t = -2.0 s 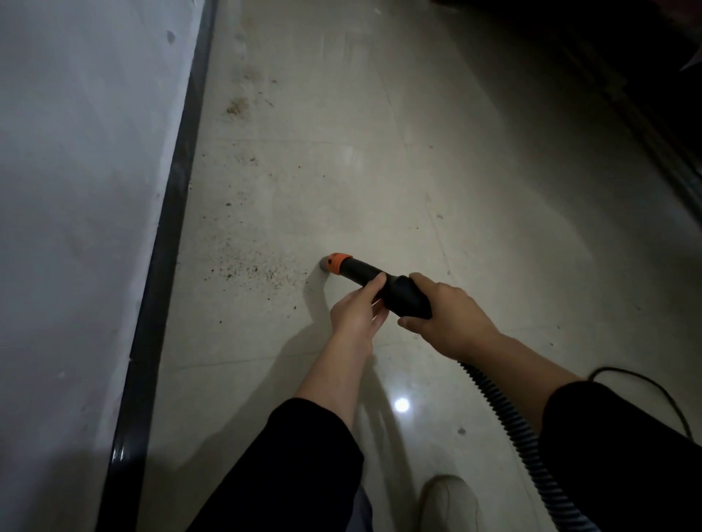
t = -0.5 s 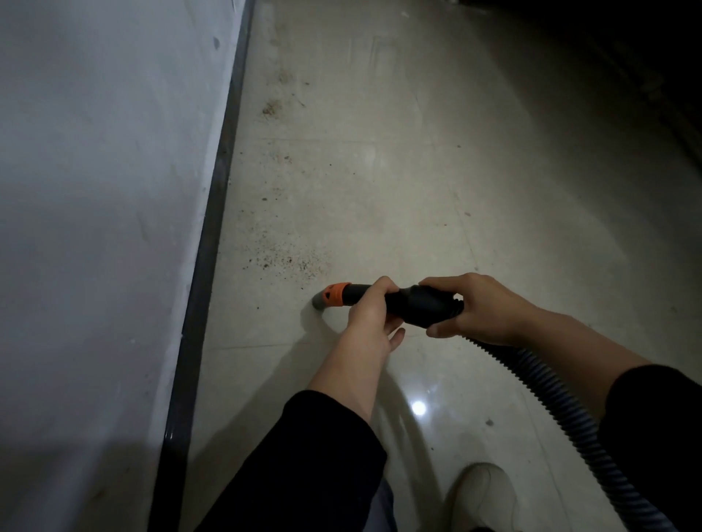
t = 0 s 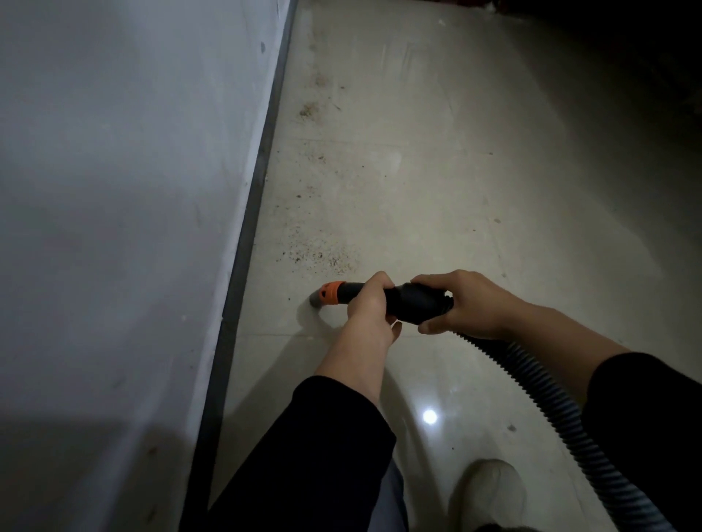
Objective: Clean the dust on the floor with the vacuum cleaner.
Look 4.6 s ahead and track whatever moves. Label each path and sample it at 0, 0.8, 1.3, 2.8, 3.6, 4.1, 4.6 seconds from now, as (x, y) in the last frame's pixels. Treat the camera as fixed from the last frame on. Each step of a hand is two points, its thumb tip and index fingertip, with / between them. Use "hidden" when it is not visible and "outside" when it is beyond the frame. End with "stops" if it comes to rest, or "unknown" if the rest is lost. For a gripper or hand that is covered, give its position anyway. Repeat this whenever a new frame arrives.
black vacuum hose with orange-tipped nozzle: (417, 303) (360, 296) (341, 295) (453, 289) (414, 275) (393, 274) (370, 266)
left hand: (396, 290)/(393, 294) (345, 282)/(337, 288) (327, 278)/(320, 287) (433, 274)/(425, 283) (395, 266)/(389, 273) (373, 264)/(367, 271) (352, 259)/(347, 265)
right hand: (419, 327)/(407, 295) (362, 319)/(350, 285) (340, 318)/(332, 283) (452, 310)/(447, 280) (413, 297)/(408, 266) (391, 295)/(387, 264) (368, 287)/(363, 256)

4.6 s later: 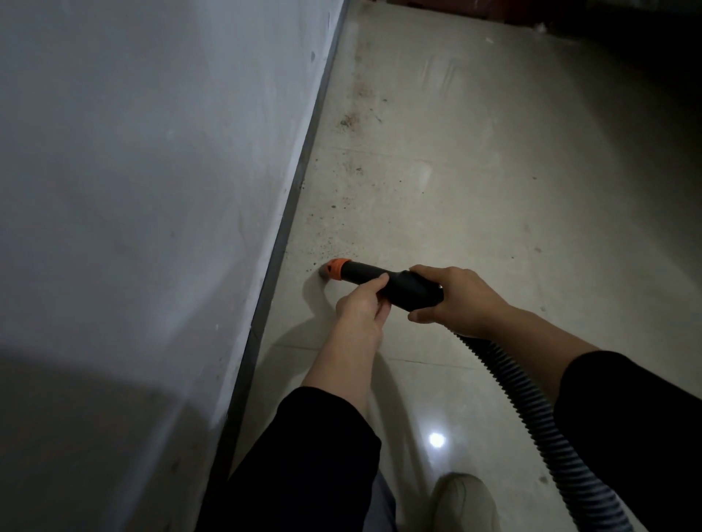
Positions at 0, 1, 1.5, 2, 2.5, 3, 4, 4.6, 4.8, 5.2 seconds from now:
black vacuum hose with orange-tipped nozzle: (409, 290) (371, 285) (365, 274) (385, 274) (424, 287) (462, 297) (503, 294) (498, 264) (509, 253) (508, 240)
left hand: (390, 280)/(383, 285) (351, 275)/(343, 282) (347, 266)/(340, 271) (365, 264)/(361, 269) (403, 272)/(396, 277) (442, 282)/(432, 288) (477, 287)/(472, 287) (475, 256)/(473, 257) (490, 239)/(488, 244) (490, 229)/(482, 238)
right hand: (408, 313)/(404, 279) (371, 307)/(363, 271) (363, 296)/(359, 259) (381, 295)/(379, 260) (419, 307)/(420, 274) (460, 318)/(459, 285) (501, 315)/(498, 284) (495, 281)/(493, 255) (507, 268)/(503, 244) (511, 254)/(504, 230)

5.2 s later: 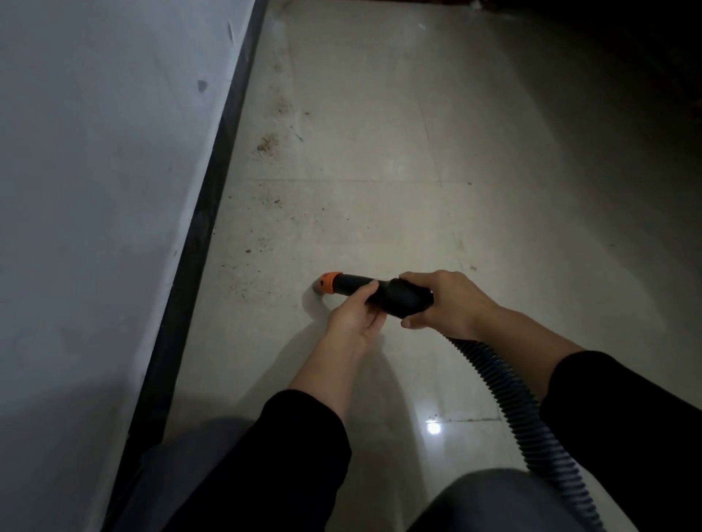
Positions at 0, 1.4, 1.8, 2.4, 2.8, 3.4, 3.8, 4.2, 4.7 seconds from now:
black vacuum hose with orange-tipped nozzle: (403, 298) (317, 304) (296, 305) (263, 308) (280, 302) (315, 300) (345, 302) (373, 295) (389, 275)
left hand: (382, 287)/(382, 291) (298, 297)/(294, 301) (275, 297)/(275, 300) (243, 298)/(243, 302) (260, 293)/(261, 297) (296, 289)/(295, 294) (325, 289)/(324, 294) (354, 282)/(353, 287) (373, 261)/(369, 268)
right hand: (400, 320)/(397, 287) (316, 327)/(307, 291) (292, 327)/(286, 293) (258, 331)/(252, 288) (274, 322)/(271, 283) (309, 321)/(307, 284) (339, 322)/(338, 284) (370, 315)/(366, 279) (386, 293)/(388, 267)

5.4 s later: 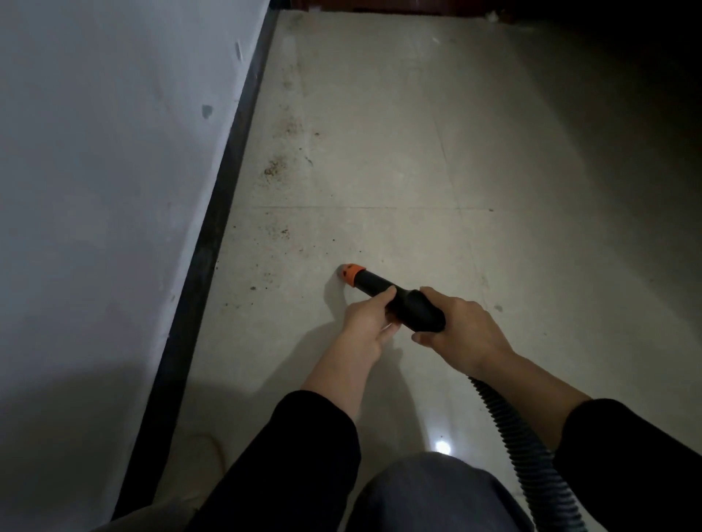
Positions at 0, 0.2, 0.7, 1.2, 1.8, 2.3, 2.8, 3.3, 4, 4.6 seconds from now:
black vacuum hose with orange-tipped nozzle: (417, 310) (423, 304) (436, 295) (455, 296) (409, 270) (398, 266) (400, 282) (385, 298) (348, 300) (305, 304)
left hand: (397, 294)/(393, 301) (404, 288)/(400, 293) (419, 277)/(418, 283) (436, 277)/(433, 285) (392, 252)/(389, 263) (378, 252)/(376, 260) (378, 268)/(375, 275) (359, 283)/(359, 289) (322, 288)/(324, 292) (279, 293)/(284, 297)
right hand: (412, 331)/(413, 298) (418, 322)/(421, 288) (429, 311)/(433, 284) (446, 315)/(449, 285) (402, 287)/(404, 260) (390, 285)/(389, 258) (397, 305)/(389, 273) (386, 321)/(374, 289) (349, 325)/(336, 294) (305, 328)/(293, 298)

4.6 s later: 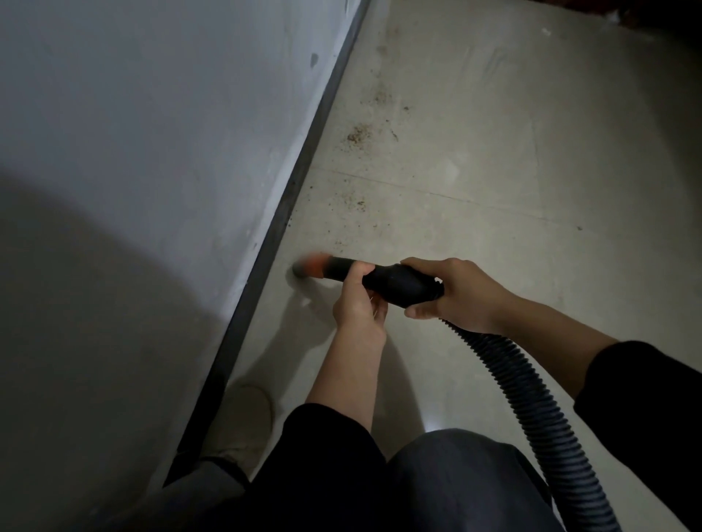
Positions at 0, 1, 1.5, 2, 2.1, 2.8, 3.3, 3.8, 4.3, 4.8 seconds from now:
black vacuum hose with orange-tipped nozzle: (404, 285) (373, 276) (407, 278) (444, 283) (451, 284) (469, 277) (437, 265) (415, 258) (389, 252) (371, 248)
left hand: (378, 268)/(376, 272) (350, 257)/(349, 264) (383, 257)/(382, 266) (420, 262)/(416, 270) (428, 263)/(423, 272) (447, 254)/(443, 263) (416, 244)/(413, 254) (393, 236)/(391, 247) (367, 231)/(364, 242) (351, 226)/(351, 239)
right hand: (404, 311)/(394, 276) (368, 300)/(362, 259) (402, 301)/(397, 263) (438, 308)/(437, 273) (446, 309)/(444, 274) (464, 298)/(463, 268) (432, 288)/(430, 253) (409, 280)/(407, 246) (383, 273)/(379, 239) (366, 266)/(364, 231)

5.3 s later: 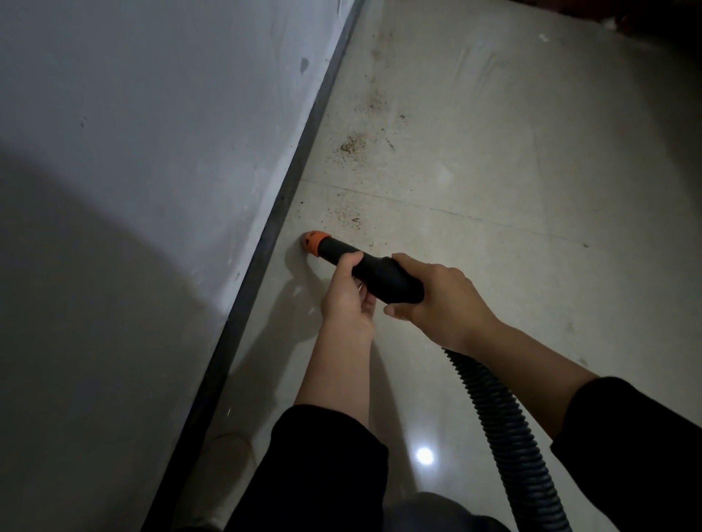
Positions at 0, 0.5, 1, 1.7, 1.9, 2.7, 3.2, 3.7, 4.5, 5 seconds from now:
black vacuum hose with orange-tipped nozzle: (389, 281) (428, 292) (471, 313) (527, 340) (546, 341) (545, 291) (515, 252) (497, 249) (454, 237) (464, 228)
left hand: (367, 256)/(366, 263) (406, 265)/(404, 271) (449, 286)/(445, 292) (507, 306)/(496, 314) (528, 306)/(516, 315) (526, 268)/(510, 272) (491, 234)/(477, 247) (467, 231)/(458, 244) (424, 218)/(417, 233) (437, 207)/(431, 222)
right hand: (383, 303)/(383, 265) (422, 315)/(422, 275) (464, 339)/(466, 301) (520, 361)/(543, 349) (539, 360)/(561, 351) (543, 316)/(557, 304) (516, 271)/(524, 253) (497, 267)/(502, 248) (452, 254)/(461, 234) (459, 245)/(473, 231)

